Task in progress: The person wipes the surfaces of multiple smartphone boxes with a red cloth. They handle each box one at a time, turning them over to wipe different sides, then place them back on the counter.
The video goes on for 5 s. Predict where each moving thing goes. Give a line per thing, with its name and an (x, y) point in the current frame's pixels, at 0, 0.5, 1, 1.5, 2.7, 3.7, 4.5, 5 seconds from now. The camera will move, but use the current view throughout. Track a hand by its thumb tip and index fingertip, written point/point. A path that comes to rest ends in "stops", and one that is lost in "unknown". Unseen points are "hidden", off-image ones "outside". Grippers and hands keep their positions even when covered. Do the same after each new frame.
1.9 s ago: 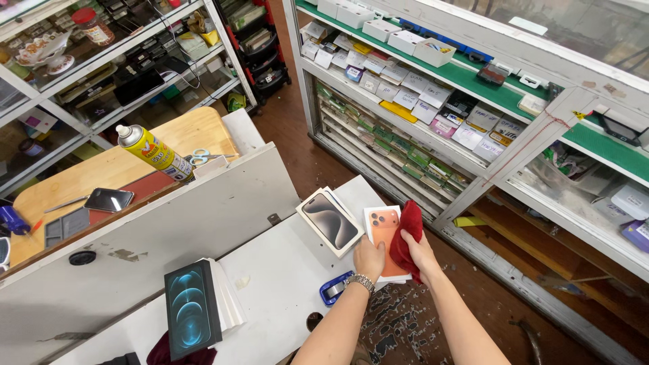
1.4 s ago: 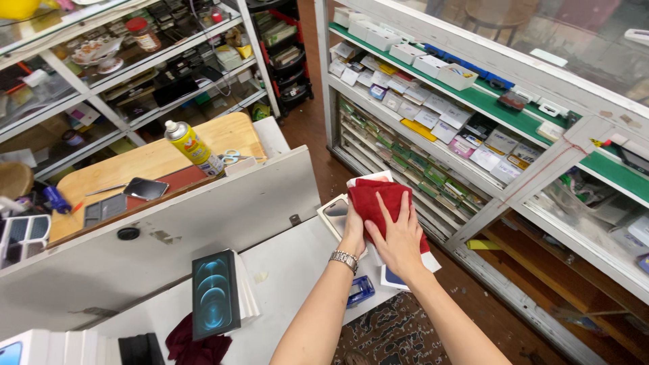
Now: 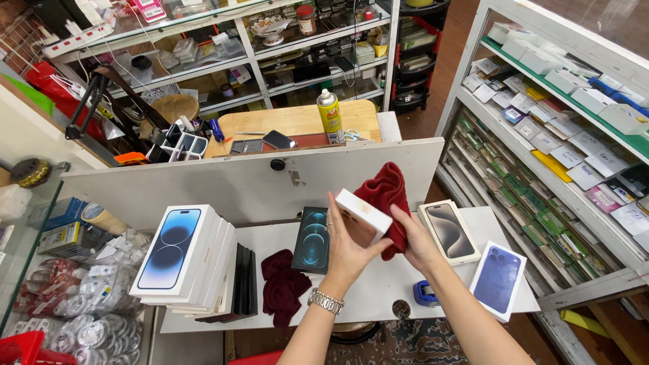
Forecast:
red cloth: (388, 201) (338, 206) (369, 208) (378, 243) (333, 238) (330, 211) (355, 213) (348, 228)
white box with orange iPhone picture: (362, 219) (347, 251) (338, 234) (324, 235) (328, 236) (302, 228) (337, 233) (327, 227)
left hand: (390, 239)/(328, 190) (321, 215)/(342, 200) (296, 206)/(326, 193) (280, 203)/(314, 196) (297, 210)/(323, 200) (264, 236)/(289, 209) (328, 198)/(324, 193) (319, 206)/(316, 199)
right hand: (396, 207)/(382, 204) (347, 231)/(346, 196) (368, 228)/(372, 195) (380, 234)/(374, 231) (329, 263)/(316, 225) (339, 218)/(343, 200) (350, 214)/(351, 198) (349, 240)/(354, 212)

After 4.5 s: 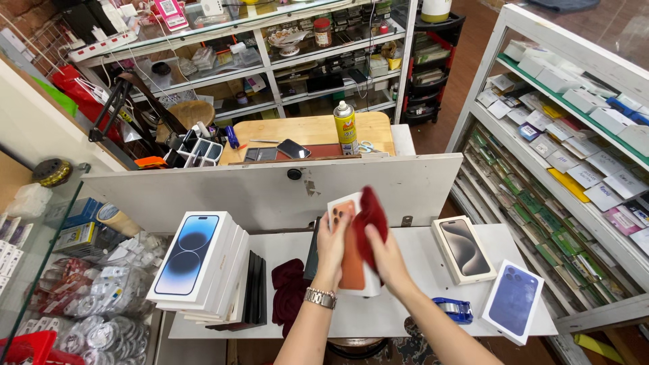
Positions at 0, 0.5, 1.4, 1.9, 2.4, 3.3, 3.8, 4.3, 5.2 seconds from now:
red cloth: (370, 225) (363, 241) (426, 243) (507, 268) (465, 243) (450, 210) (434, 237) (442, 241) (445, 243)
white box with orange iPhone picture: (352, 245) (342, 239) (331, 244) (325, 244) stops
cream box with gray iPhone picture: (463, 248) (463, 248) (463, 248) (460, 248) (464, 233) (419, 232) (374, 206) (401, 217) (421, 240)
left hand: (343, 210)/(338, 204) (333, 217)/(330, 210) (347, 220)/(325, 205) (447, 247)/(425, 250) (441, 236)/(440, 229) (410, 240)/(403, 221) (358, 205)/(346, 198) (388, 212)/(376, 199) (382, 204)/(398, 208)
right hand: (366, 227)/(366, 210) (363, 253)/(369, 225) (439, 221)/(435, 217) (533, 251)/(528, 249) (447, 254)/(456, 222) (459, 196)/(451, 193) (437, 238)/(439, 227) (444, 234)/(447, 223) (451, 225)/(432, 223)

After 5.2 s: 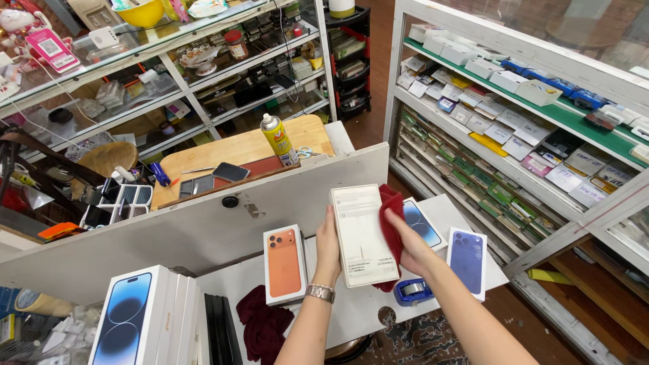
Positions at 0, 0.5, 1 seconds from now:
red cloth: (391, 228) (354, 244) (334, 248)
cream box with gray iPhone picture: (363, 235) (343, 221) (305, 240)
left hand: (324, 208)/(342, 206) (319, 206)/(353, 207) (270, 221)/(300, 210)
right hand: (392, 210)/(376, 212) (344, 258)/(355, 222) (341, 276)/(342, 238)

